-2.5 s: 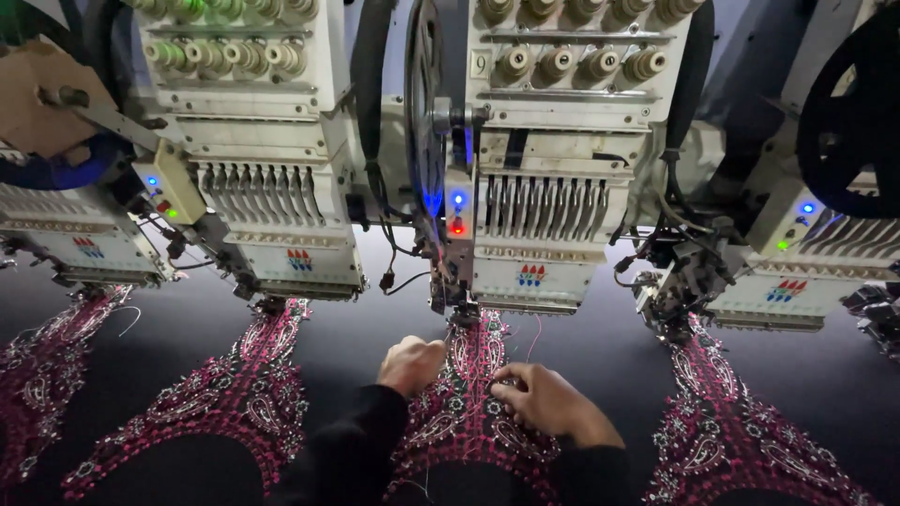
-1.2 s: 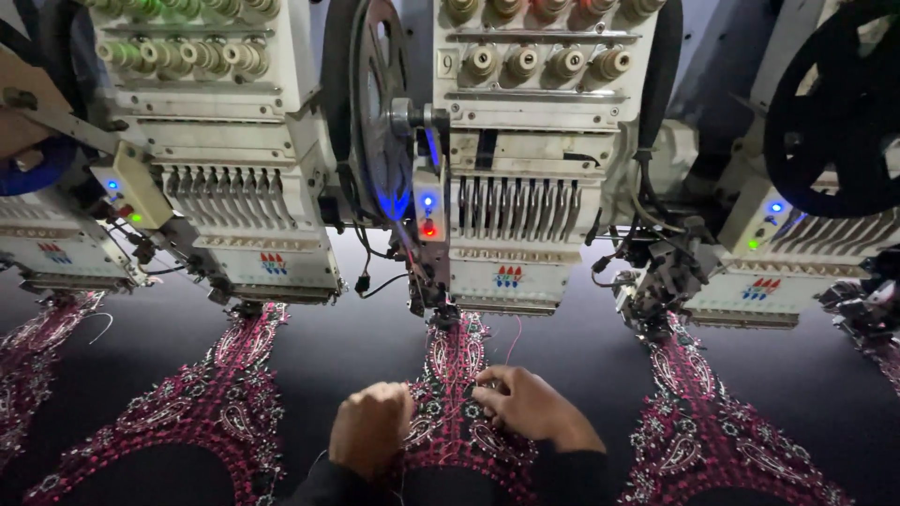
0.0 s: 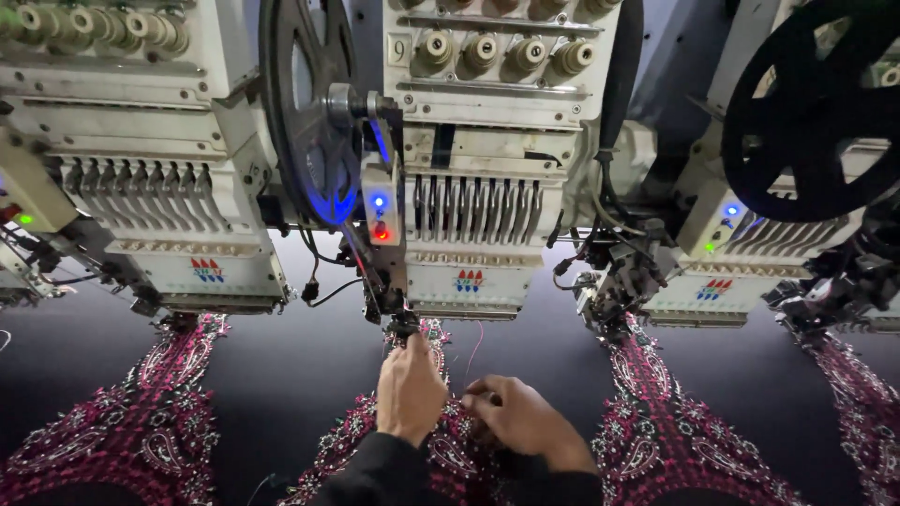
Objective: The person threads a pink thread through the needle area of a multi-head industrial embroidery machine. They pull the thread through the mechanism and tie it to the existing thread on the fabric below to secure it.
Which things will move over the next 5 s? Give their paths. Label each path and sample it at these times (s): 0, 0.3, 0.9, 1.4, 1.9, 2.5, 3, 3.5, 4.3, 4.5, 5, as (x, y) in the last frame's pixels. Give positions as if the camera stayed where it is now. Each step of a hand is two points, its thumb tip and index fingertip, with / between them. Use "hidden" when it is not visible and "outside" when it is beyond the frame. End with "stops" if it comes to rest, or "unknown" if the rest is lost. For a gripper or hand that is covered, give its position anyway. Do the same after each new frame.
pink thread: (477, 343) (477, 343) (482, 334) (488, 348) (485, 348) (490, 350) (492, 352) (459, 381) (438, 392) (404, 396) (391, 344)
small metal thread snips: (485, 398) (501, 390) (512, 384) hidden hidden hidden hidden hidden hidden hidden (434, 295)
left hand: (423, 360)/(430, 357) (380, 381)/(394, 381) (474, 371)/(471, 372) (466, 362)/(459, 380) (479, 383)/(471, 383) (474, 387)/(459, 367) (467, 382)/(464, 388) (419, 402)/(424, 397) (409, 401)/(408, 420) (395, 385)/(380, 418) (396, 378)/(367, 409)
right hand: (462, 399)/(460, 405) (485, 388)/(483, 391) (499, 381)/(496, 396) (512, 376)/(501, 387) (508, 377)/(505, 397) (505, 377)/(503, 398) (500, 378)/(505, 406) (485, 378)/(477, 379) (439, 414)/(473, 440) (445, 389)/(447, 388) (400, 282)/(398, 278)

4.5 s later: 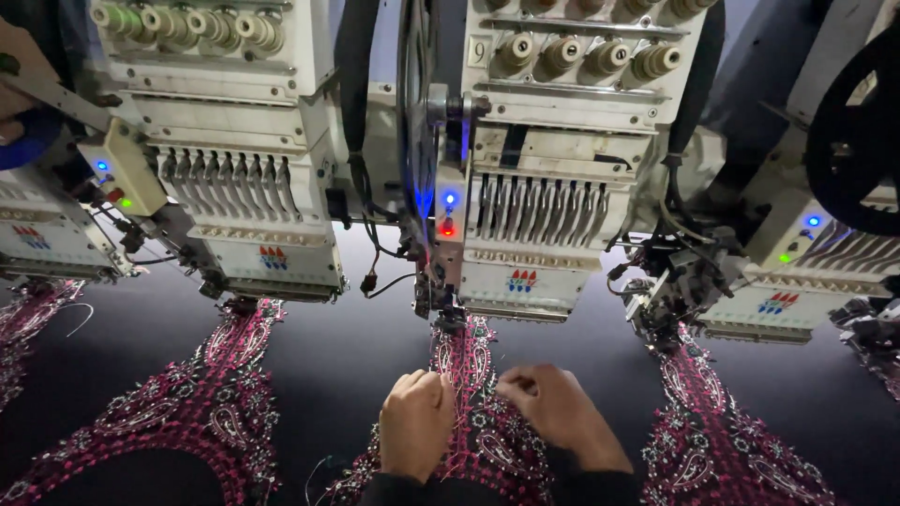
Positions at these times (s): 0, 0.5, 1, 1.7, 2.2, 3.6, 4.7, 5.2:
pink thread: (458, 387) (451, 336) (474, 329) (459, 324) (476, 322) (461, 343) (464, 333) (466, 333)
small metal thread snips: hidden (491, 289) (501, 334) hidden hidden hidden (477, 299) (482, 299)
left hand: (446, 376)/(431, 407) (447, 369)/(419, 397) (473, 288)/(485, 313) (429, 297)/(439, 318) (465, 313)/(477, 323) (456, 328)/(456, 355) (447, 308)/(460, 313) (461, 307)/(467, 311)
right hand: (497, 383)/(496, 382) (459, 276)/(456, 271) (474, 345)/(470, 345) (468, 293)/(456, 277) (478, 283)/(469, 279) (474, 335)/(452, 302) (483, 294)/(481, 293) (495, 295)/(487, 291)

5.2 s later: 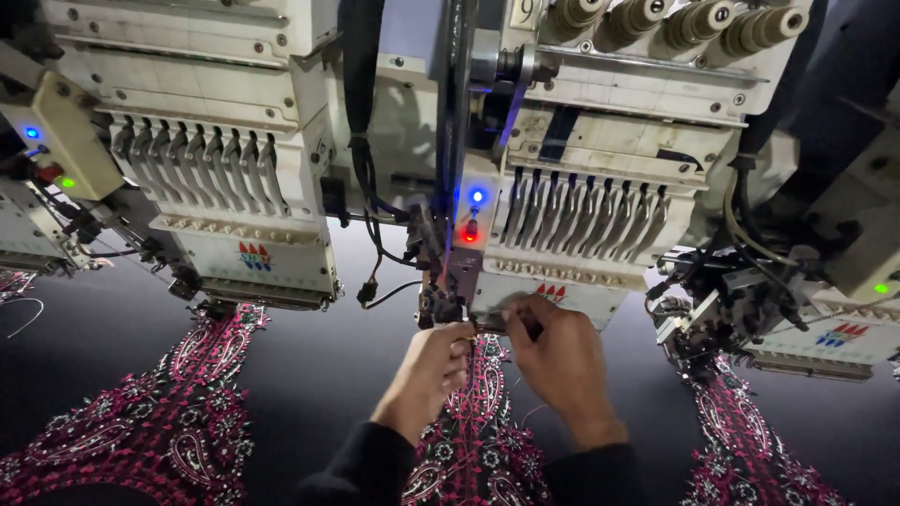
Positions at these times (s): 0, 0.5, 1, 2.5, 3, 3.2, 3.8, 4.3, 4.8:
small metal thread snips: (496, 320) (495, 323) (521, 329) (495, 321) stops
left hand: (470, 327)/(477, 333) (473, 337)/(478, 347) (488, 343)/(493, 344) (470, 326)/(467, 339) (472, 326)/(472, 339) stops
right hand: (512, 317)/(502, 311) (507, 318)/(502, 318) (504, 330)/(498, 335) (510, 317)/(500, 309) (511, 318)/(503, 313) (509, 317)/(504, 313) stops

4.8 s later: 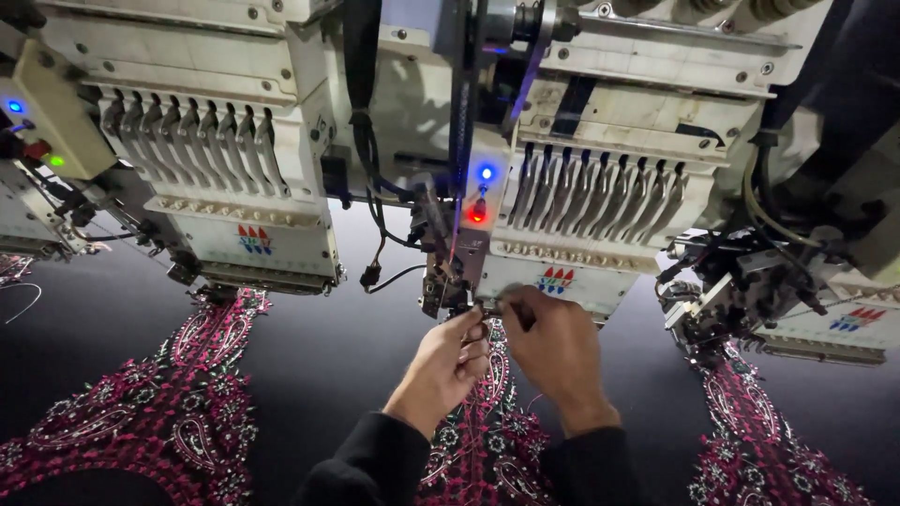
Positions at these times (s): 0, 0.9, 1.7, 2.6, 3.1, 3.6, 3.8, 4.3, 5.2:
small metal thread snips: (496, 306) (495, 305) (494, 306) (496, 305) (495, 305) (496, 302) (493, 304) (501, 351) (512, 337)
left hand: (478, 307)/(476, 323) (477, 312)/(470, 327) (480, 311)/(477, 325) (484, 314)/(481, 324) (477, 311)/(470, 322) (482, 310)/(475, 319) (477, 320)/(472, 327) (475, 341)/(474, 343) (461, 323)/(464, 324)
right hand: (505, 305)/(504, 303) (501, 306)/(499, 301) (502, 307)/(500, 299) (503, 304)/(499, 295) (504, 307)/(497, 296) (504, 305)/(496, 298) (501, 308)/(493, 298) (486, 354)/(481, 348) (487, 339)/(487, 338)

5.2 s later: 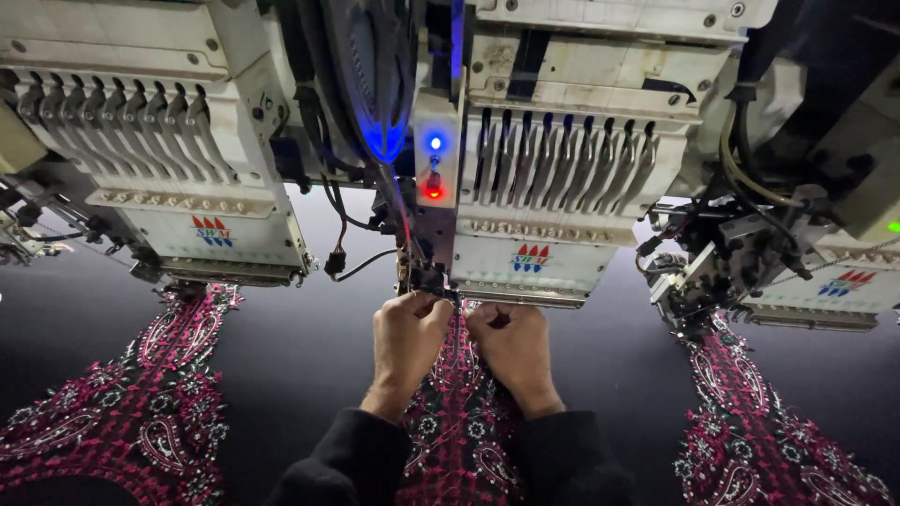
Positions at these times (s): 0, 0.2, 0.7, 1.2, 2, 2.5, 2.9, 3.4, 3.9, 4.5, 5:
pink thread: (458, 320) (458, 320) (458, 320) (459, 321) (459, 319) (461, 316) (461, 314) (461, 315) (470, 314) (424, 346) (422, 342)
left hand: (442, 308)/(447, 309) (442, 307)/(447, 307) (443, 307)/(447, 307) (444, 306)/(448, 305) (445, 301)/(447, 302) (456, 312)/(464, 302) (448, 306)/(464, 299) (450, 310)/(461, 301) (458, 305)/(460, 297) (422, 361)/(435, 379) (403, 358)/(412, 366)
right hand: (470, 324)/(470, 322) (473, 325)/(471, 325) (473, 325)/(469, 327) (473, 325)/(468, 327) (473, 323)/(468, 328) (472, 319)/(468, 325) (471, 314)/(470, 326) (472, 312)/(473, 323) (491, 312)/(483, 318) (485, 323)/(466, 306) (480, 308)/(453, 319)

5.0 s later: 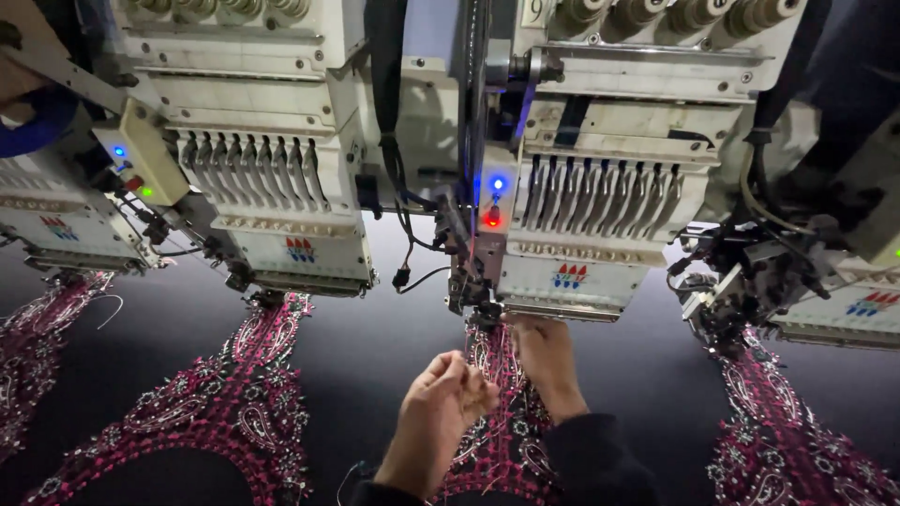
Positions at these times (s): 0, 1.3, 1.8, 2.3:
left hand: (458, 359)/(465, 367) (499, 382)/(494, 400) (497, 377)/(493, 395) (463, 363)/(466, 373)
right hand: (521, 319)/(496, 329) (532, 307)/(508, 299) (527, 313)/(514, 306) (466, 422)/(456, 371)

